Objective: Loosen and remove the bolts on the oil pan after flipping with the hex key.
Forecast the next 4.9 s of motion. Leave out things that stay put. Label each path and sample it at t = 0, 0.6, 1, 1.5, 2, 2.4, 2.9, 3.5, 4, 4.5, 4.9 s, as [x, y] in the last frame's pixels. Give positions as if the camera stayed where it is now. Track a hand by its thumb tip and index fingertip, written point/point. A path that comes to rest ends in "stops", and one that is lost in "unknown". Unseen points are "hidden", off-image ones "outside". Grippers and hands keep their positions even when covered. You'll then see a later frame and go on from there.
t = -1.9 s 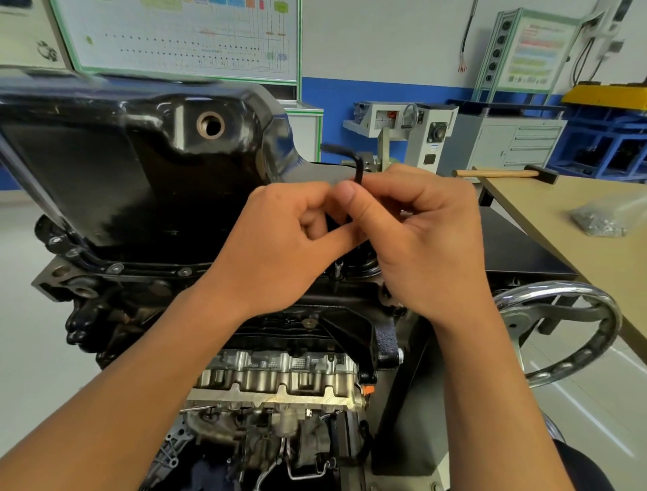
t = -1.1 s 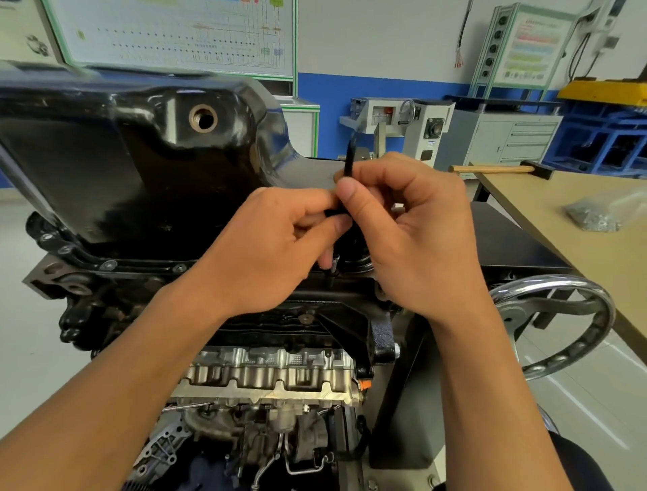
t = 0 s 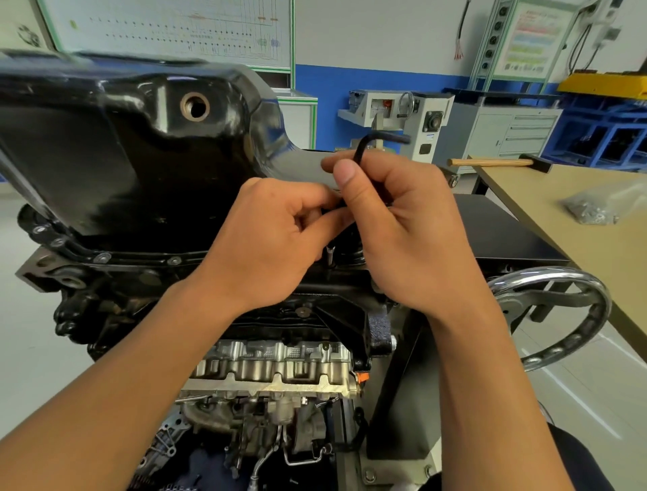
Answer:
black L-shaped hex key: [350, 185] [358, 185] [377, 167] outside outside outside outside [422, 147] [414, 177] [407, 182] [408, 187]
silver socket-head bolt: [330, 256] [330, 253] [412, 255] [533, 259] outside outside hidden hidden hidden hidden hidden
left hand: [357, 203]/[356, 233] [346, 252]/[330, 270] [347, 228]/[347, 229] [512, 250]/[539, 240] outside outside outside [414, 200]/[425, 196] [427, 206]/[422, 196] [427, 194]/[404, 197] [426, 193]/[416, 190]
right hand: [343, 167]/[332, 197] [354, 163]/[342, 195] [385, 133]/[380, 184] outside outside outside outside [406, 144]/[411, 189] [406, 167]/[401, 191] [405, 164]/[390, 182] [407, 163]/[406, 171]

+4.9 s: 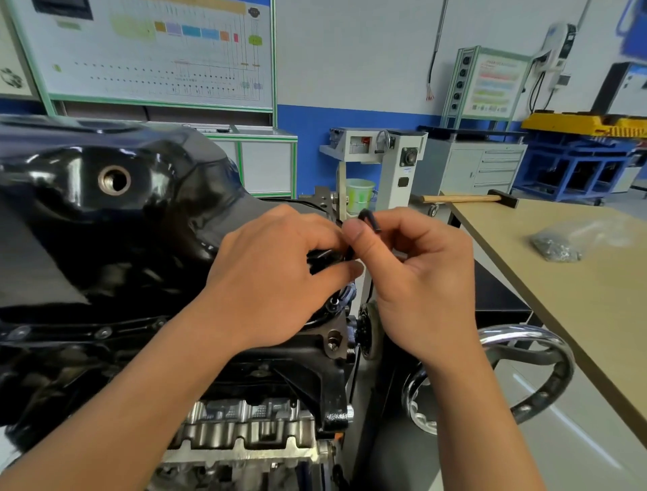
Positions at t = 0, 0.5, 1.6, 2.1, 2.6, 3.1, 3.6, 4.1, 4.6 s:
black L-shaped hex key: [352, 251] [347, 245] [355, 241] [355, 238] [356, 244] [358, 240] [356, 237] [357, 244] [352, 242]
left hand: [369, 258]/[364, 251] [371, 251]/[356, 247] [370, 249]/[354, 245] [373, 252]/[373, 237] [372, 254]/[369, 236] [374, 257]/[371, 245] [368, 257]/[376, 246] [352, 244]/[365, 248] [382, 253]/[356, 248]
right hand: [349, 227]/[348, 235] [336, 240]/[345, 233] [348, 228]/[350, 231] [340, 232]/[340, 234] [339, 231]/[341, 229] [344, 226]/[341, 233] [341, 229]/[334, 233] [360, 228]/[339, 246] [347, 224]/[348, 227]

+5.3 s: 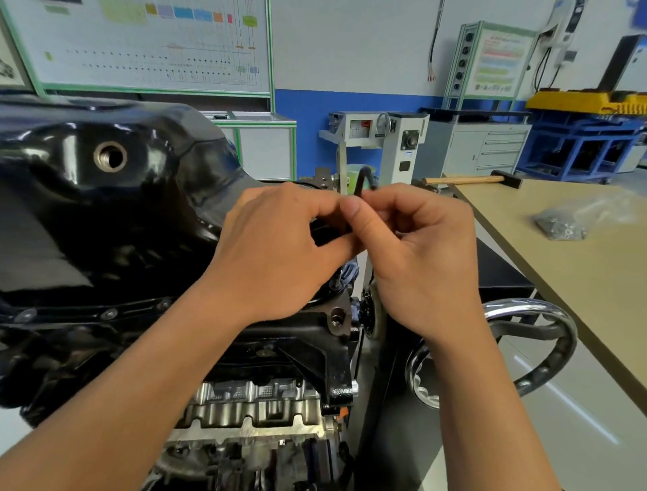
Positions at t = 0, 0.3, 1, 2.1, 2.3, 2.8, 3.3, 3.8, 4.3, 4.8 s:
silver socket-head bolt: [336, 283] [336, 283] [337, 282] [339, 275] [339, 274] stops
left hand: [378, 224]/[376, 211] [369, 226]/[367, 227] [381, 221]/[348, 231] [383, 226]/[353, 228] [394, 220]/[337, 237] [387, 208]/[337, 237] [365, 212]/[372, 225] [388, 202]/[349, 219] [381, 216]/[350, 228] [354, 214]/[372, 214]
right hand: [347, 201]/[343, 204] [343, 202]/[331, 197] [371, 208]/[356, 192] [328, 284]/[340, 288] [324, 280]/[339, 282] [327, 273]/[347, 287] [326, 274]/[343, 289] [324, 273]/[339, 279] stops

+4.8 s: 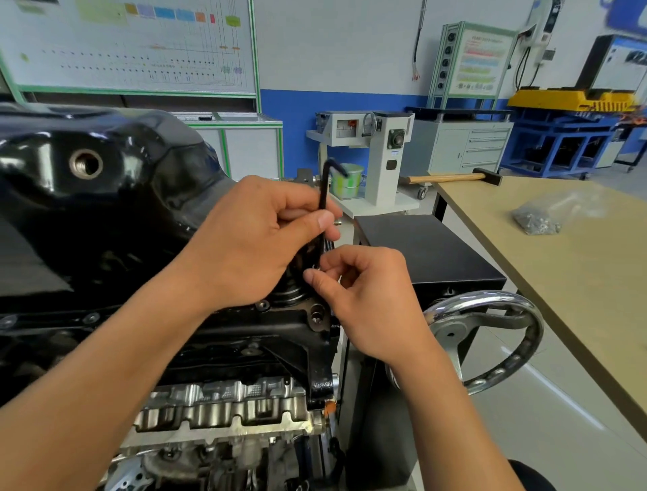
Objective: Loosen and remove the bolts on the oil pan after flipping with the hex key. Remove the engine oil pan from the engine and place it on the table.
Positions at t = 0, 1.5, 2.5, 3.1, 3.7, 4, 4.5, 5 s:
black L-shaped hex key: [321, 208] hidden [638, 376] [634, 364] hidden hidden hidden outside
silver socket-head bolt: [315, 268] [320, 248] outside outside hidden hidden hidden hidden
black engine oil pan: [72, 214] [72, 214] [72, 214] [72, 214] [72, 214] [72, 214] [59, 197] [288, 20]
left hand: [329, 216]/[346, 215] [372, 175]/[340, 198] outside/[644, 382] outside/[629, 353] outside outside outside outside/[186, 33]
right hand: [305, 272]/[317, 280] [318, 245]/[330, 266] outside outside [329, 185]/[345, 217] [45, 237]/[119, 101] [77, 272]/[134, 168] [354, 61]/outside

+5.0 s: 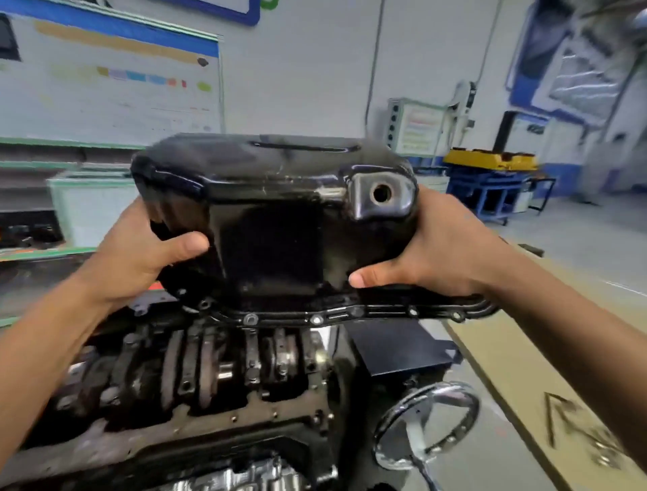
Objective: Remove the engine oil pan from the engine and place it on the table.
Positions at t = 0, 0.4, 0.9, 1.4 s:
black engine oil pan: [298, 233] outside outside [641, 413]
left hand: [214, 237]/[209, 209] [592, 294]/[548, 254] [600, 359]/[568, 302] [579, 377]/[559, 328]
right hand: [349, 285]/[359, 199] outside outside outside

